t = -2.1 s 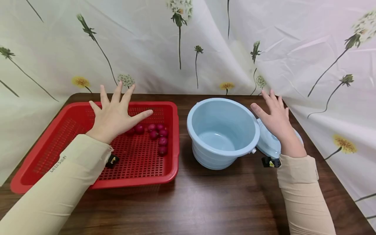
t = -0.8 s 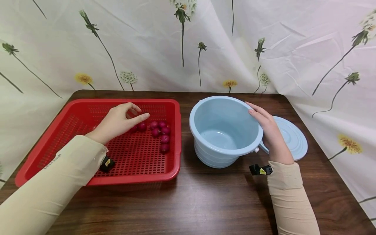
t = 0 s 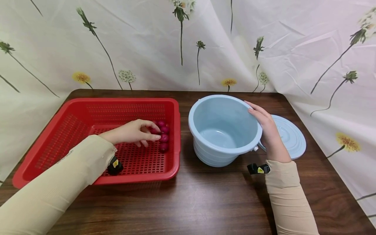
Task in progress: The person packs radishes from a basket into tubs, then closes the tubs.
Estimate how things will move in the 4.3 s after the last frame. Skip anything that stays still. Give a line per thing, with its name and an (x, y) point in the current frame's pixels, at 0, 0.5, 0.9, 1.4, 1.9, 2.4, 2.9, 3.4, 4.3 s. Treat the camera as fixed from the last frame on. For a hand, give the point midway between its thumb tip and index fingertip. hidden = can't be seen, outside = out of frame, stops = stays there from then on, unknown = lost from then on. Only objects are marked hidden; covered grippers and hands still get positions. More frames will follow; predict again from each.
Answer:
red radish: (164, 147) (164, 147) (164, 147) (164, 148) (164, 146) (164, 145) (164, 138) (166, 129) (185, 117)
left hand: (152, 135) (155, 143) (157, 146) (158, 149) (158, 149) (159, 148) (158, 142) (160, 132) (180, 119)

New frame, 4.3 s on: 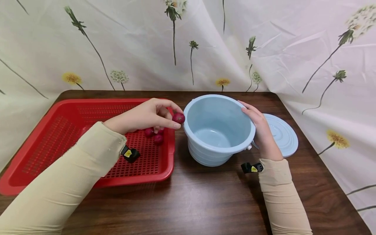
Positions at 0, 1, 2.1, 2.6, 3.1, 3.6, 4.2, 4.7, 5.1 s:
red radish: (179, 118) (192, 118) hidden hidden hidden hidden hidden hidden hidden
left hand: (173, 120) (186, 121) (191, 119) (182, 116) (167, 118) (159, 124) (154, 130) (154, 136) (154, 139)

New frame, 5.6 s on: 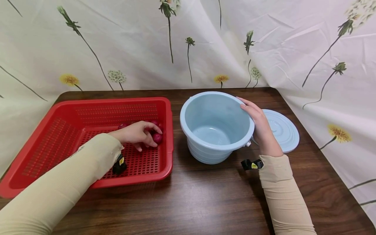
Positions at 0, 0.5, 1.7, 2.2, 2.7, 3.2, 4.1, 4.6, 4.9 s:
red radish: (157, 138) (157, 138) (155, 124) (157, 111) (166, 103) (183, 100) (208, 98) (214, 100) (214, 105)
left hand: (152, 139) (152, 139) (150, 125) (152, 112) (162, 105) (178, 102) (202, 99) (208, 102) (208, 106)

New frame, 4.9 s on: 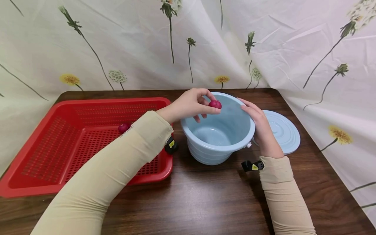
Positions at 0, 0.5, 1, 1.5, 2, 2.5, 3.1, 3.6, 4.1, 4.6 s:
red radish: (215, 106) (215, 110) (213, 132) stops
left hand: (209, 107) (209, 112) (209, 111) (206, 101) (187, 98) (166, 104) (157, 115) (156, 121) (154, 128) (153, 133)

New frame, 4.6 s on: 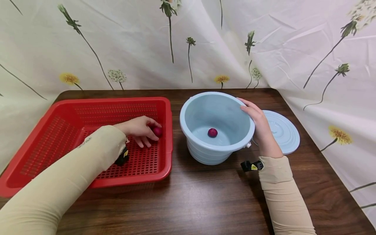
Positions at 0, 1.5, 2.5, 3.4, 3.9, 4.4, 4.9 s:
red radish: (157, 132) (159, 117) (191, 100) (219, 107) (221, 112) (222, 118) (218, 135)
left hand: (152, 133) (154, 119) (185, 103) (212, 108) (215, 114) stops

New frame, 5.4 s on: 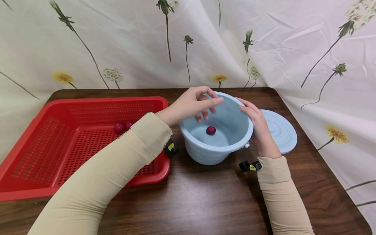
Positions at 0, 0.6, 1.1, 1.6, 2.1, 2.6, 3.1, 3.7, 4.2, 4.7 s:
red radish: (151, 125) (151, 125) (151, 125) (151, 125) (151, 125) (151, 125) (151, 125) (153, 122) (156, 114) (159, 105)
left hand: (211, 102) (179, 90) (162, 95) (153, 106) (148, 119) (148, 123) (147, 127) (148, 127) (150, 118) (153, 108)

